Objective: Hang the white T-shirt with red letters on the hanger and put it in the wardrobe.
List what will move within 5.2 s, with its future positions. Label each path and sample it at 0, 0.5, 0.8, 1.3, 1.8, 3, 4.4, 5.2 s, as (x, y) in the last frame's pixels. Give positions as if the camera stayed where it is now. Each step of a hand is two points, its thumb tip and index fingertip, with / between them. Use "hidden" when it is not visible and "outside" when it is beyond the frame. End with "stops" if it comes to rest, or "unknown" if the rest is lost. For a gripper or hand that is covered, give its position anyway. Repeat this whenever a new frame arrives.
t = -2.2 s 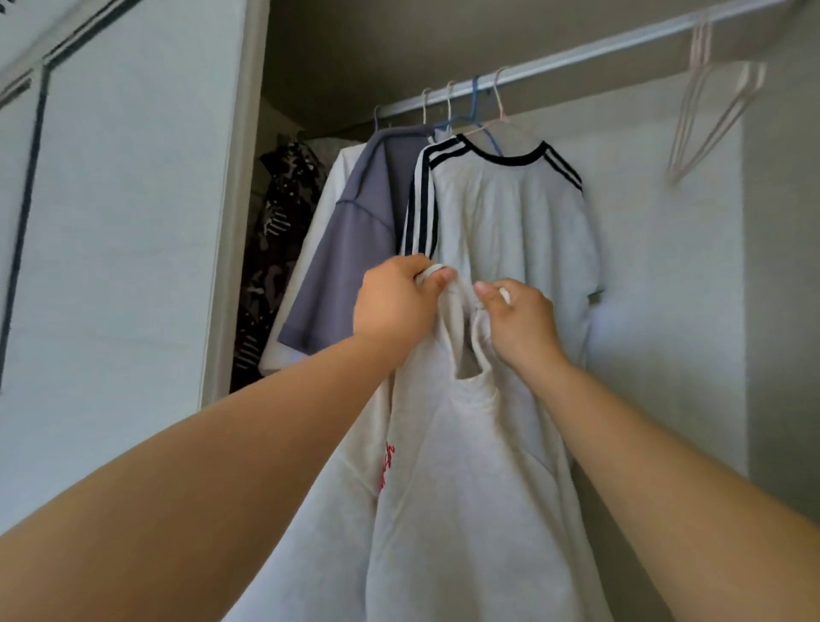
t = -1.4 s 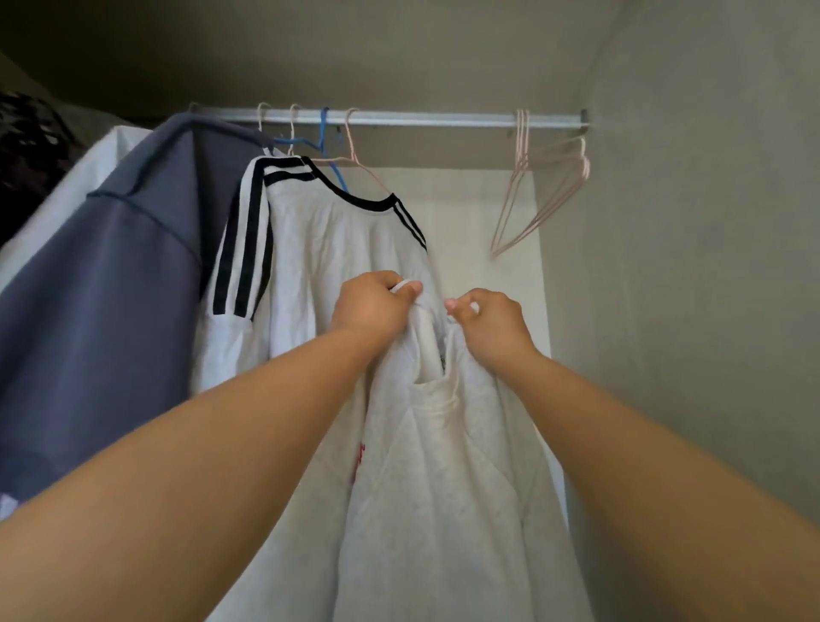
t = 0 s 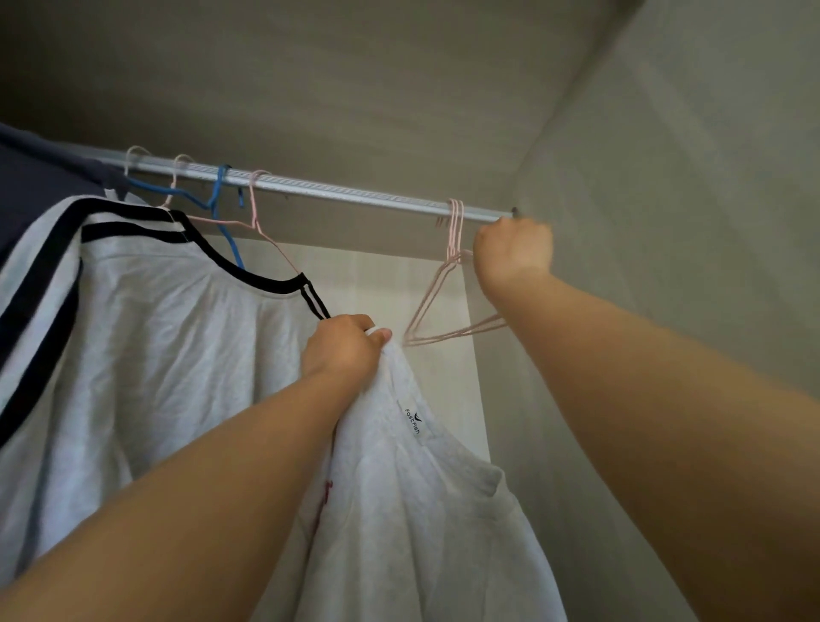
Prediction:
white T-shirt with red letters: (416, 519) (407, 518) (394, 561) outside outside hidden hidden hidden
pink wire hanger: (461, 285) (469, 257) (463, 283) (399, 433) outside outside outside outside
left hand: (381, 326)/(371, 347) (367, 326)/(359, 347) (361, 353)/(351, 377) (310, 462)/(307, 490) (273, 530)/(266, 583) outside outside outside
right hand: (504, 243)/(494, 239) (499, 239)/(488, 233) (514, 296)/(497, 284) (544, 506)/(541, 501) (496, 608)/outside outside outside outside

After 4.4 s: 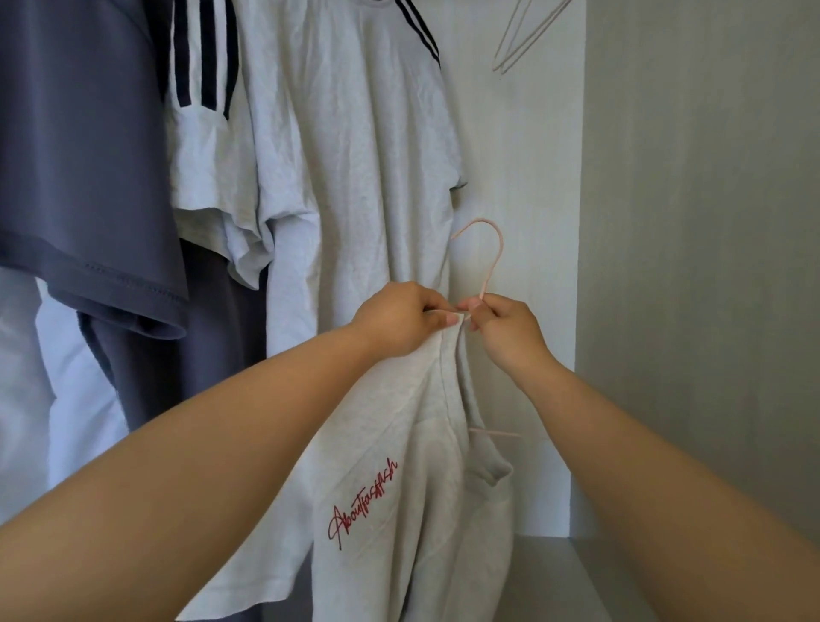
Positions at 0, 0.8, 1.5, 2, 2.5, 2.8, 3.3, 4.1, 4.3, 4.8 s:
white T-shirt with red letters: (391, 500) (359, 496) (382, 518) (387, 512) (426, 523) (434, 528) (465, 451) (457, 446) (447, 441) (445, 439)
pink wire hanger: (461, 359) (389, 305) (374, 344) (393, 357) (442, 362) (453, 359) (512, 260) (461, 240) (449, 242) (428, 236)
left hand: (455, 310)/(449, 323) (364, 274)/(368, 283) (348, 311)/(353, 310) (377, 316)/(377, 311) (419, 334)/(424, 339) (424, 323)/(430, 335) (399, 235)/(399, 258) (387, 216)/(388, 242) (378, 218)/(377, 243) (359, 224)/(363, 248)
right hand: (472, 297)/(454, 304) (469, 430)/(474, 438) (524, 379)/(518, 376) (542, 365)/(543, 375) (496, 314)/(496, 320) (480, 315)/(489, 331) (537, 226)/(531, 230) (604, 290)/(593, 273) (624, 281)/(603, 283) (614, 257)/(596, 264)

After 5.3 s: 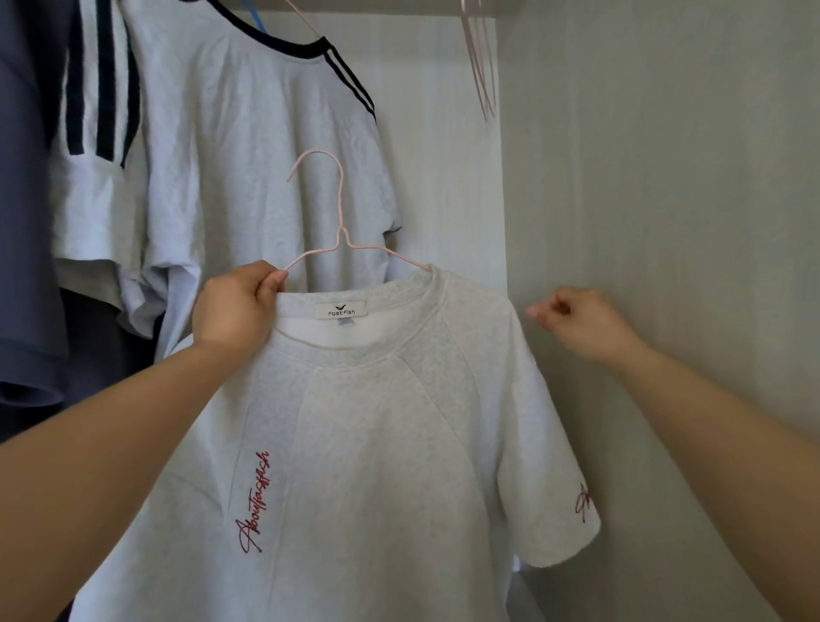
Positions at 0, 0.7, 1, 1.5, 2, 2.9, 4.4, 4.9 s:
white T-shirt with red letters: (365, 481) (376, 472) (378, 467) (448, 428) (486, 400) (383, 389) (391, 239) (386, 245)
pink wire hanger: (345, 280) (336, 275) (355, 270) (425, 226) (452, 180) (359, 153) (376, 11) (348, 32)
left hand: (274, 267)/(278, 286) (264, 273)/(265, 295) (284, 264)/(286, 288) (363, 218)/(376, 233) (420, 229)/(403, 196) (418, 301)/(350, 240) (360, 145)/(355, 56) (341, 146)/(355, 52)
right hand: (524, 311)/(542, 322) (532, 282)/(527, 303) (492, 265)/(488, 281) (528, 222)/(525, 245) (512, 157)/(530, 167) (370, 135)/(367, 154) outside/(384, 4) (347, 13)/(353, 33)

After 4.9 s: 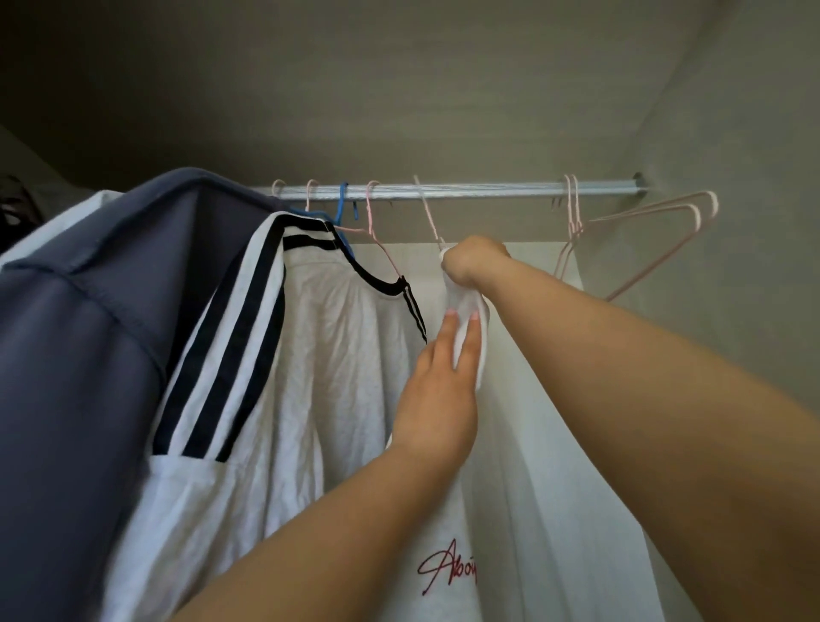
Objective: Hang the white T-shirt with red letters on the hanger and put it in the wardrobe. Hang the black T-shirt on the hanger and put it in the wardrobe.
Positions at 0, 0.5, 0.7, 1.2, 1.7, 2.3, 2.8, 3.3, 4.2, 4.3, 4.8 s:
white T-shirt with red letters: (493, 513) (446, 534) (427, 520) (422, 610) (422, 610) (422, 610) hidden hidden hidden hidden hidden
pink wire hanger: (448, 269) (407, 265) (407, 267) (407, 267) hidden hidden hidden hidden hidden hidden hidden
left hand: (444, 390)/(470, 300) (415, 399)/(437, 330) (432, 440)/(404, 398) outside/(377, 570) outside unknown
right hand: (453, 258)/(454, 270) (365, 250)/(377, 275) (380, 277)/(402, 291) (472, 527)/(480, 495) outside unknown

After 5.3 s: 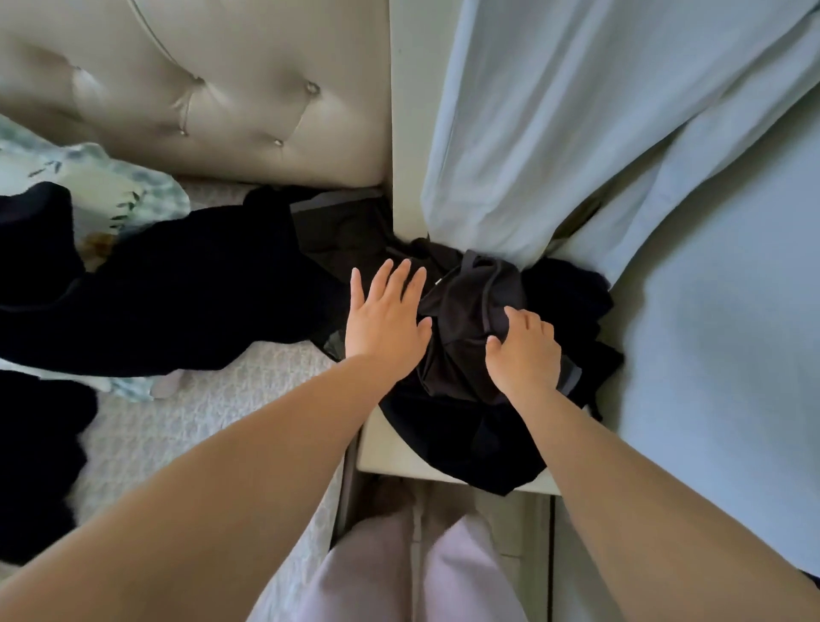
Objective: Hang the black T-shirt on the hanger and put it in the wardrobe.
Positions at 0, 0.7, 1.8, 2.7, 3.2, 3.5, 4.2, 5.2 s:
black T-shirt with gray trim: (455, 314) (454, 318) (446, 331) (486, 364) (517, 369) (518, 346) (493, 321) (463, 315)
left hand: (429, 309)/(417, 257) (450, 306)/(435, 290) (381, 284)/(389, 283) (463, 326)/(473, 269) (494, 346)/(447, 354) (538, 139)/(523, 201) outside outside
right hand: (493, 332)/(512, 301) (495, 302)/(502, 299) (522, 378)/(508, 372) (548, 332)/(544, 332) (733, 293)/(716, 280) outside/(798, 213) outside/(819, 176) (819, 130)/(780, 146)

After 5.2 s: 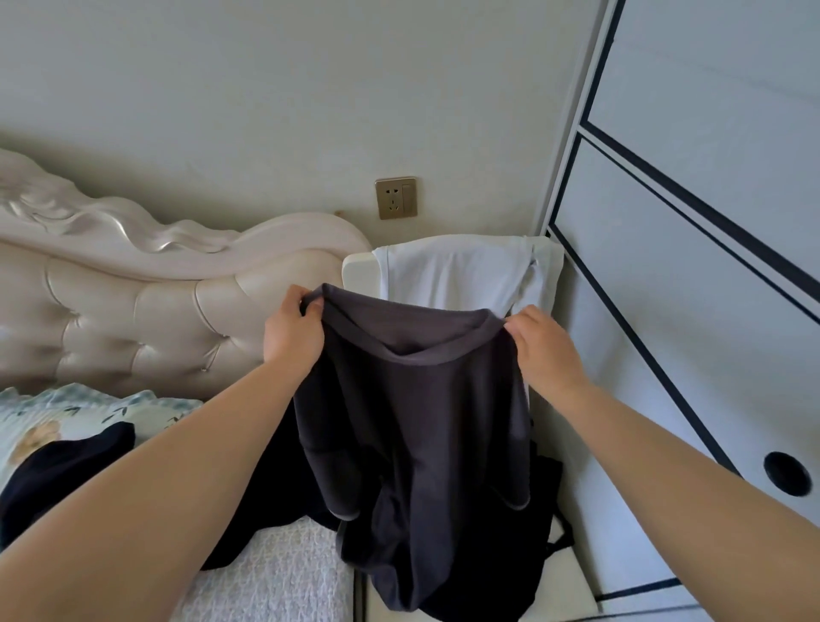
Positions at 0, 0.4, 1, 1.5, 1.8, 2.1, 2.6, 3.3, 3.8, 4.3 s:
black T-shirt with gray trim: (413, 436) (381, 457) (383, 445) (412, 445) (433, 445) (500, 504) outside hidden hidden hidden
left hand: (311, 296)/(316, 301) (356, 299)/(364, 298) (334, 280)/(349, 277) (303, 279)/(308, 295) (368, 268)/(377, 277) (474, 259)/(472, 282) (784, 291)/outside unknown
right hand: (513, 324)/(511, 329) (448, 357)/(452, 340) (472, 370)/(467, 382) (475, 349)/(473, 352) (508, 301)/(507, 306) (554, 341)/(568, 335) outside unknown

